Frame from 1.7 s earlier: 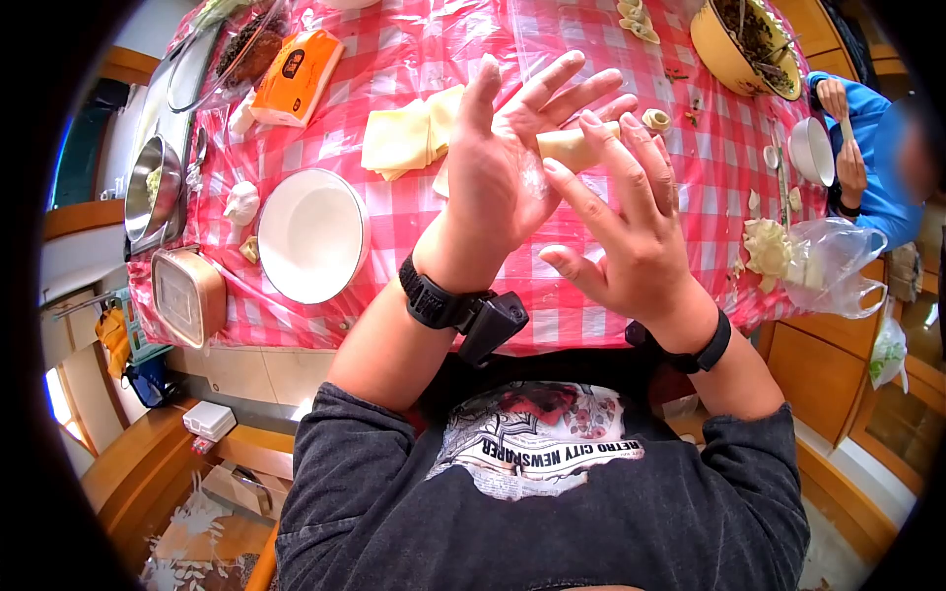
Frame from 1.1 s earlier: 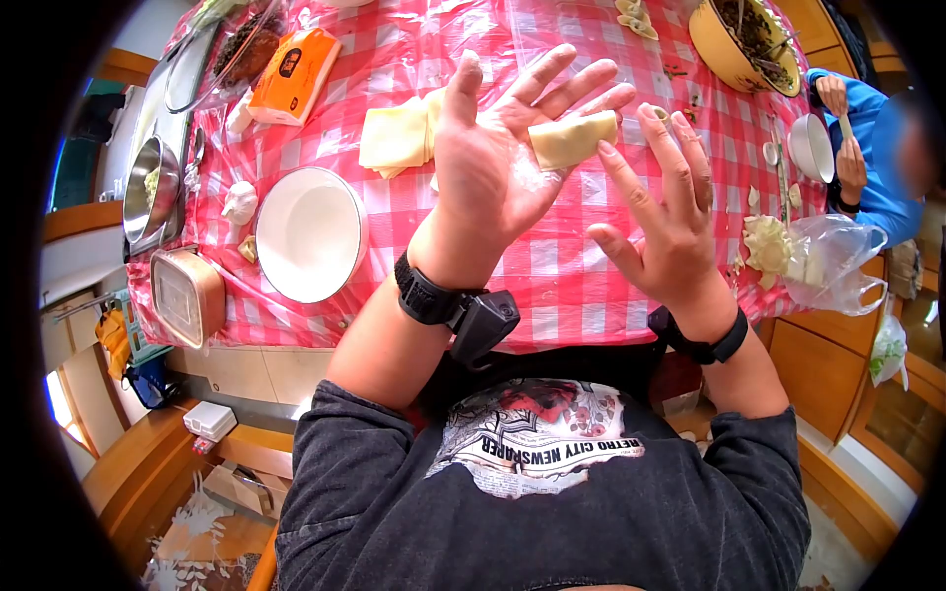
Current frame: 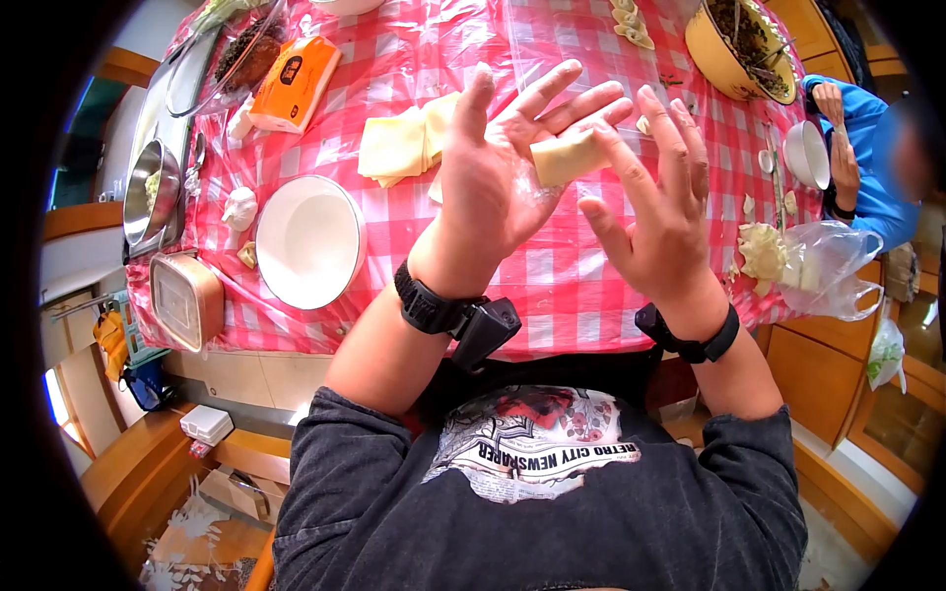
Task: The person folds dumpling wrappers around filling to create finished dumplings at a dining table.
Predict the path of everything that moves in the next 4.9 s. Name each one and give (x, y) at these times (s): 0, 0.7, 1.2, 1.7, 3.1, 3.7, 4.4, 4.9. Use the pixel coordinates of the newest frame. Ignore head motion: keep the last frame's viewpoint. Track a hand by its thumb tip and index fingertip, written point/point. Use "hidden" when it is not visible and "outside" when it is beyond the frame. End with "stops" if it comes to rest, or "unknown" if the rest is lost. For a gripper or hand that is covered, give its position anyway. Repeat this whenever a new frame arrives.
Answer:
filled yellow dumpling wrapper: (568, 157) (570, 155) (570, 155) (566, 151) (575, 164) (551, 159) (561, 191) (552, 122)
right hand: (585, 191)/(605, 126) (534, 220)/(551, 151) (523, 221)/(543, 151) (521, 229)/(540, 152) (604, 152)/(607, 133) (597, 160)/(601, 147) (594, 185)/(588, 174) (581, 141)/(576, 120)

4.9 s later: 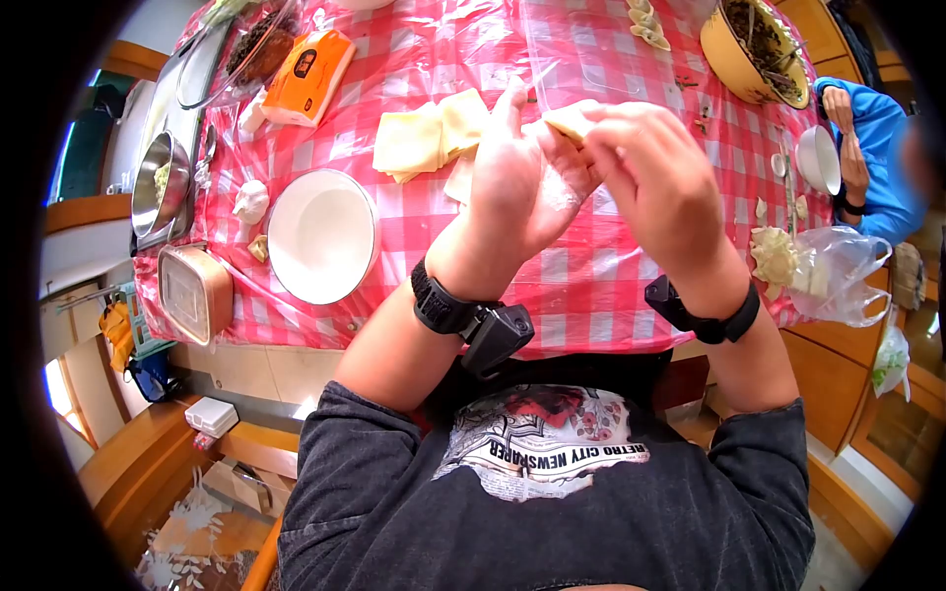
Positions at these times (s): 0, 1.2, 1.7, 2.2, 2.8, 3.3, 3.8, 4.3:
filled yellow dumpling wrapper: (572, 121) (570, 111) (608, 84) (614, 105) (630, 113) (635, 113) (624, 131) (626, 132)
left hand: (510, 74)/(613, 86) (470, 64)/(581, 47) (549, 75)/(587, 79) (583, 106)/(582, 97) (606, 124)/(598, 105) (616, 129)/(607, 115) (610, 114)/(609, 115) (613, 116)/(610, 118)
right hand: (601, 141)/(597, 120) (601, 121)/(573, 125) (640, 83)/(617, 87) (636, 102)/(609, 100) (655, 111)/(632, 106) (658, 114)/(637, 104) (645, 120)/(627, 111) (649, 119)/(623, 116)

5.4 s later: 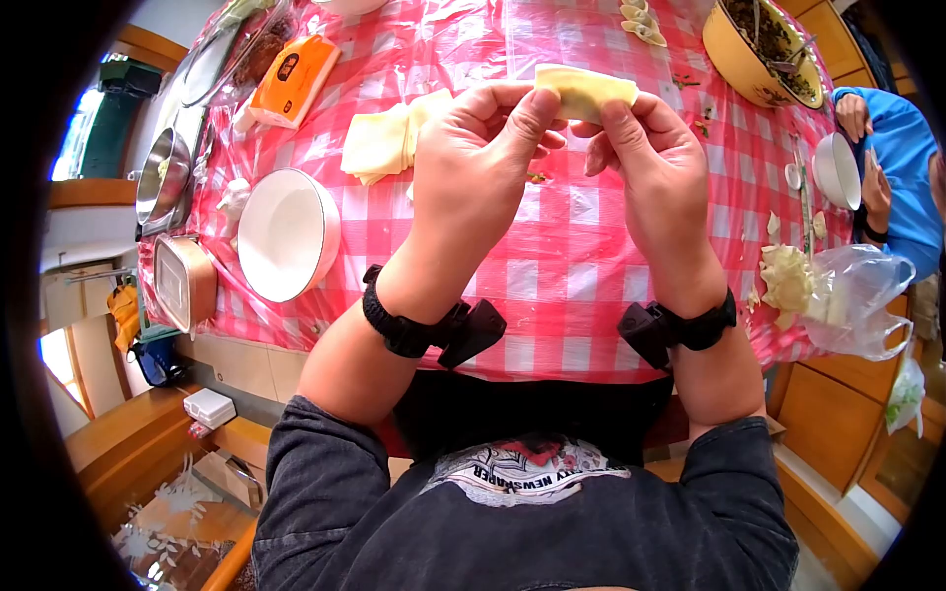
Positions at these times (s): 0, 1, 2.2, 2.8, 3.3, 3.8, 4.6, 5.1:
filled yellow dumpling wrapper: (585, 92) (586, 101) (603, 104) (614, 113) (597, 97) (606, 98) (601, 108) (602, 112)
left hand: (549, 93)/(549, 92) (573, 111)/(570, 89) (581, 117)/(567, 49) (590, 134)/(591, 90) (544, 91)/(558, 71) (561, 97)/(572, 85) (562, 108)/(556, 90) (553, 96)/(571, 72)
right hand: (613, 96)/(591, 96) (611, 105)/(591, 99) (644, 93)/(608, 92) (667, 97)/(624, 70) (619, 130)/(614, 91) (647, 116)/(621, 98) (636, 115)/(632, 108) (650, 98)/(647, 96)

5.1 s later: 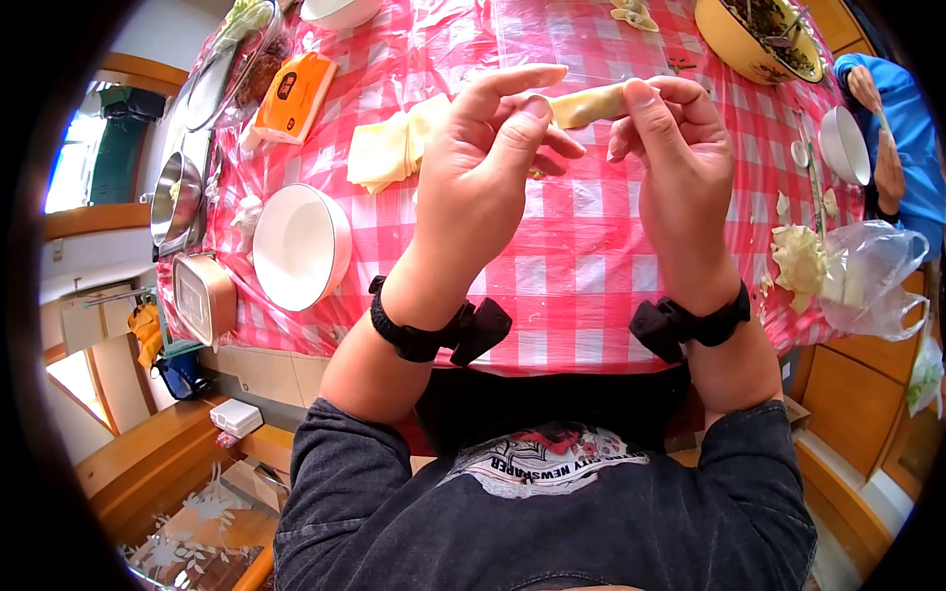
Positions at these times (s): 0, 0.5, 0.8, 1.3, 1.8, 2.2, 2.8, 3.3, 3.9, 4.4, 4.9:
filled yellow dumpling wrapper: (588, 105) (608, 134) (619, 149) (613, 155) (603, 100) (603, 118) (592, 108) (576, 99) (552, 91) (548, 91) (531, 78)
left hand: (536, 95)/(553, 68) (572, 131)/(612, 86) (596, 155)/(623, 115) (599, 166)/(618, 143) (591, 144)/(601, 117) (584, 142)/(602, 120) (571, 124)/(582, 111) (563, 114)/(573, 101) (537, 96)/(552, 81) (536, 91)/(545, 88) (518, 77)/(533, 79)
right hand: (635, 86)/(633, 84) (651, 84)/(636, 77) (638, 85)/(616, 87) (612, 94)/(596, 99) (615, 94)/(609, 75) (612, 103)/(610, 83) (596, 122)/(594, 100) (592, 130)/(574, 98) (580, 126)/(559, 91) (594, 113)/(582, 85) (629, 81)/(614, 55)

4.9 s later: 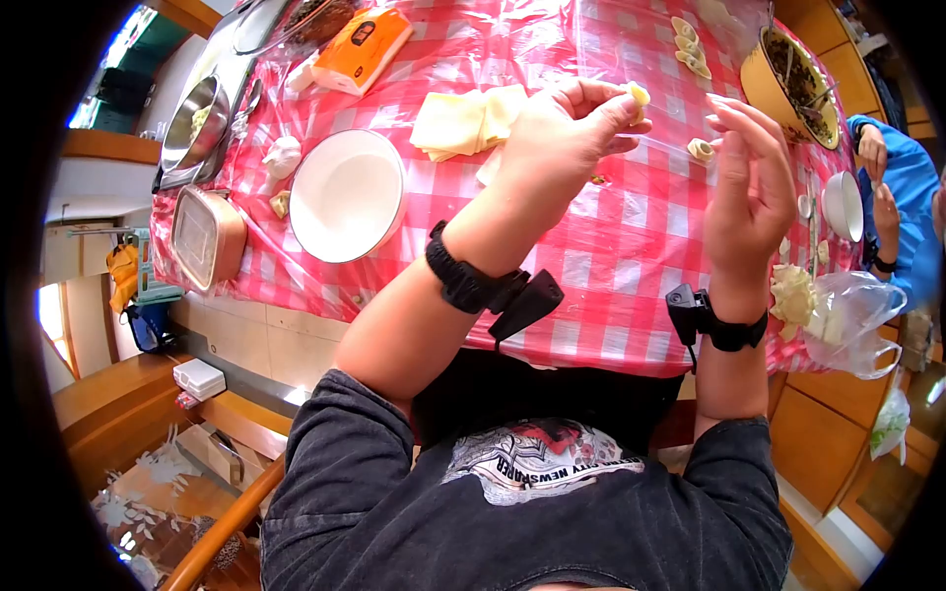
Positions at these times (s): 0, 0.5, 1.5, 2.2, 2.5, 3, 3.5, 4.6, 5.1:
filled yellow dumpling wrapper: (637, 98) (632, 93) (641, 101) (648, 112) (647, 100) (661, 88) (664, 91) stops
left hand: (632, 94)/(634, 98) (632, 90)/(630, 95) (634, 94)/(643, 102) (634, 108)/(642, 102) (623, 101)/(639, 95) (646, 118)/(656, 89) (654, 117)/(659, 90) (636, 109)/(657, 88) (643, 105)/(662, 89)
right hand: (725, 127)/(718, 105) (380, 279)/(373, 206) (682, 58)/(607, 31) (680, 149)/(667, 120) (674, 152)/(664, 114) (692, 173)/(676, 107) (714, 173)/(683, 111) (718, 188)/(687, 112) (684, 183)/(677, 114)

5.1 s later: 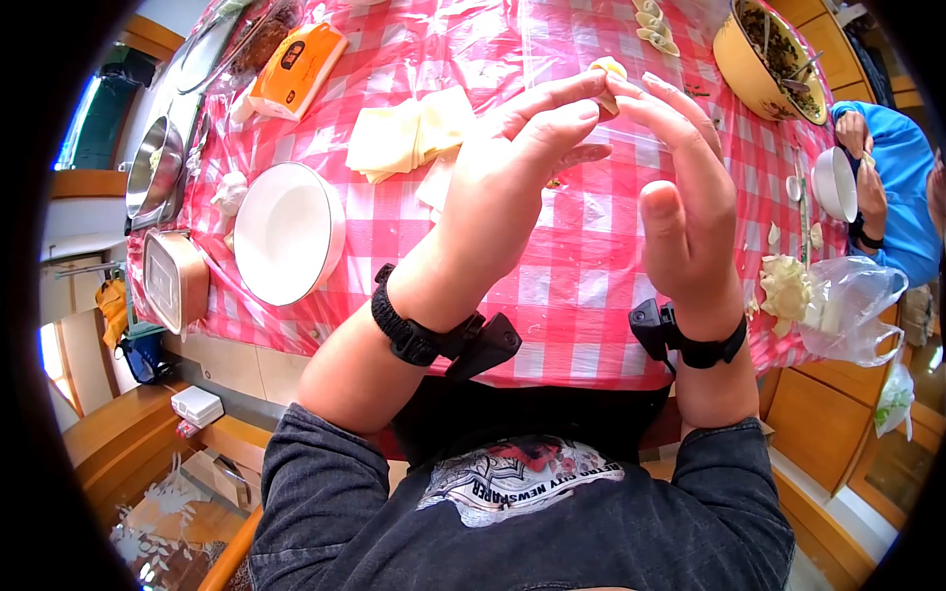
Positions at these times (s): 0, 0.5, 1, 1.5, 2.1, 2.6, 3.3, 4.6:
left hand: (577, 95)/(607, 71) (565, 99)/(602, 73) (556, 95)/(596, 70) (557, 94)/(592, 72) (563, 95)/(593, 72) (563, 97)/(595, 73) (560, 98)/(597, 73) (548, 88)/(592, 71)
right hand: (635, 190)/(627, 100) (631, 192)/(624, 102) (632, 189)/(622, 102) (607, 186)/(616, 102) (607, 192)/(614, 106) (606, 189)/(613, 105) (616, 189)/(619, 106) (644, 189)/(633, 99)

